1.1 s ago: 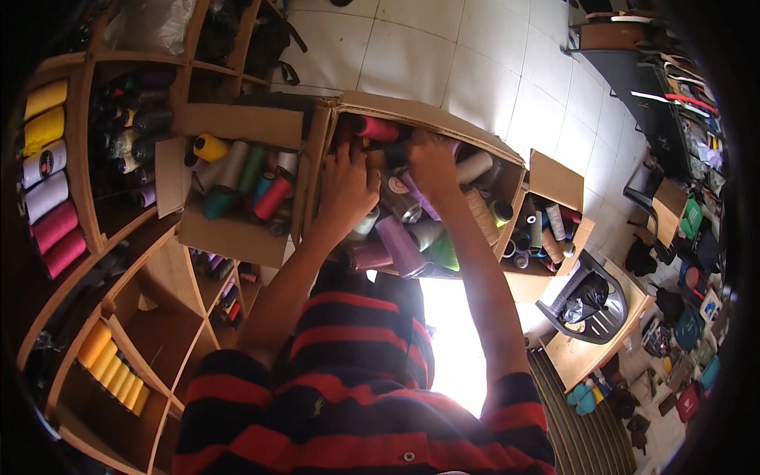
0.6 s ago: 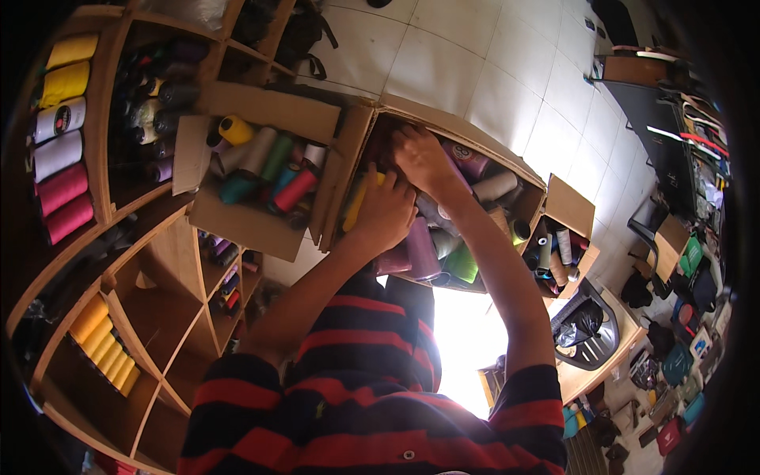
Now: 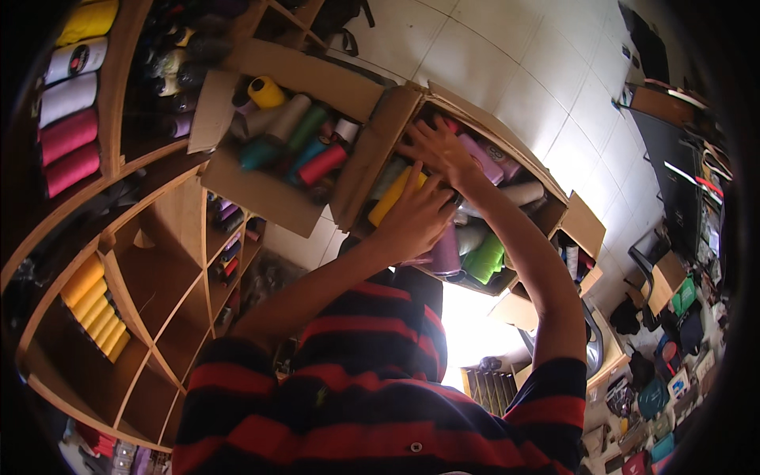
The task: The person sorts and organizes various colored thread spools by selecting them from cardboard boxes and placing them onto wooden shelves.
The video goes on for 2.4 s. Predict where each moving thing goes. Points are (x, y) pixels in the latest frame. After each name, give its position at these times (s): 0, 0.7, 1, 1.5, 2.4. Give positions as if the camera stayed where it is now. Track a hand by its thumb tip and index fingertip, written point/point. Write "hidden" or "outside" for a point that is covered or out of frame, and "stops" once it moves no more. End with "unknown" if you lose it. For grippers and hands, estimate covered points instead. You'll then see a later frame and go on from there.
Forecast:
left hand: (445, 223)/(452, 208) (287, 175)/(283, 166) (282, 182)/(276, 174) (281, 176)/(268, 157) (199, 221)/(186, 215)
right hand: (421, 152)/(402, 142) (426, 152)/(405, 151) (425, 155)/(404, 154) (444, 145)/(433, 133) (543, 244)/(521, 224)

